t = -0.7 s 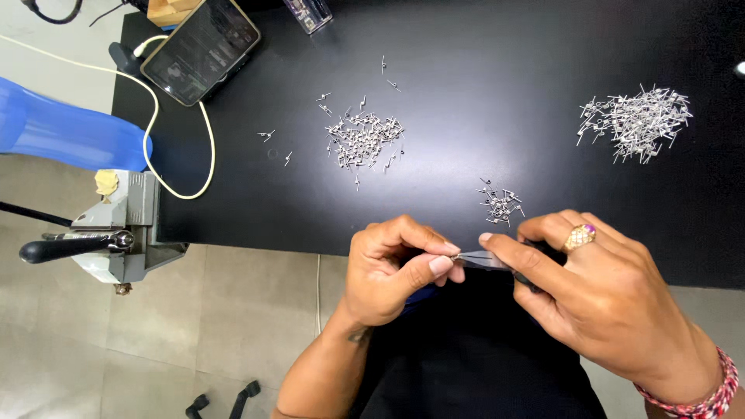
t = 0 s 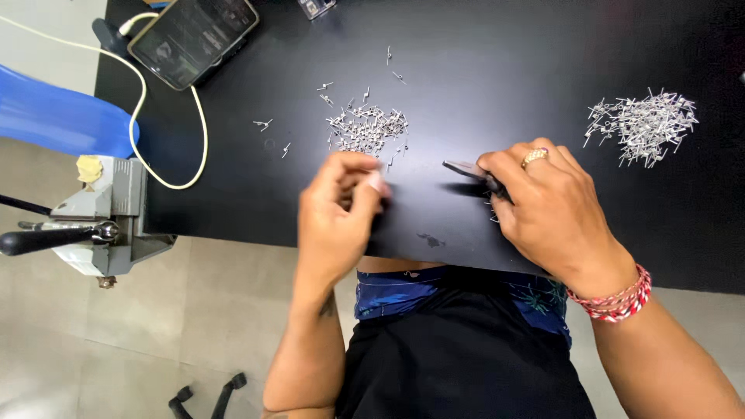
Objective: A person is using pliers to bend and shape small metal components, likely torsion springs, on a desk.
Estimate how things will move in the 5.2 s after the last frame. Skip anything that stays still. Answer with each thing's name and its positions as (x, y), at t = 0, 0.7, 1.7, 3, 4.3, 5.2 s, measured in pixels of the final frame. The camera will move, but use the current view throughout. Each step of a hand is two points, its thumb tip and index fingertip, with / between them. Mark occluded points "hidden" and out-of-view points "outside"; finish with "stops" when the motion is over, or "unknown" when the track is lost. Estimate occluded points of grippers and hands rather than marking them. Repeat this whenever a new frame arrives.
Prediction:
black-handled pliers: (489, 178) (547, 185) (515, 225) (519, 241) (493, 178) (540, 211)
small metal spring: hidden (491, 206) (466, 203) (462, 227) hidden hidden
left hand: (373, 180)/(377, 168) (486, 212)/(481, 205) (458, 195)/(457, 205) (454, 235)/(453, 230) (422, 203)/(428, 186) (453, 201)/(459, 197)
right hand: (507, 193)/(488, 169) (500, 205)/(517, 187) (517, 227)/(496, 213) (533, 241)/(503, 217) (504, 189)/(485, 170) (515, 219)/(508, 197)

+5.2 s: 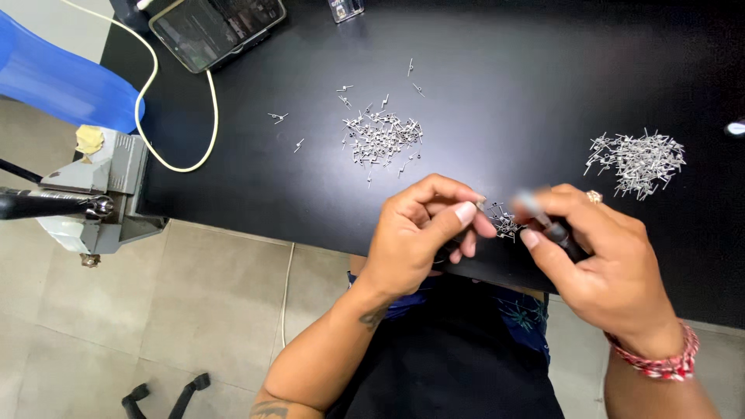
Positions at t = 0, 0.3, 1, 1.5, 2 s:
black-handled pliers: (551, 227) (522, 230) (514, 242) (518, 251) (532, 247)
small metal spring: (480, 204) (475, 201) (470, 217) (471, 229) (465, 223)
left hand: (471, 209)/(477, 206) (464, 207)/(470, 205) (465, 207)/(462, 221) (466, 242)/(448, 236) (463, 230)/(462, 198)
right hand: (526, 233)/(521, 211) (521, 236)/(502, 218) (516, 248)/(497, 228) (524, 254)/(497, 238) (536, 250)/(514, 224)

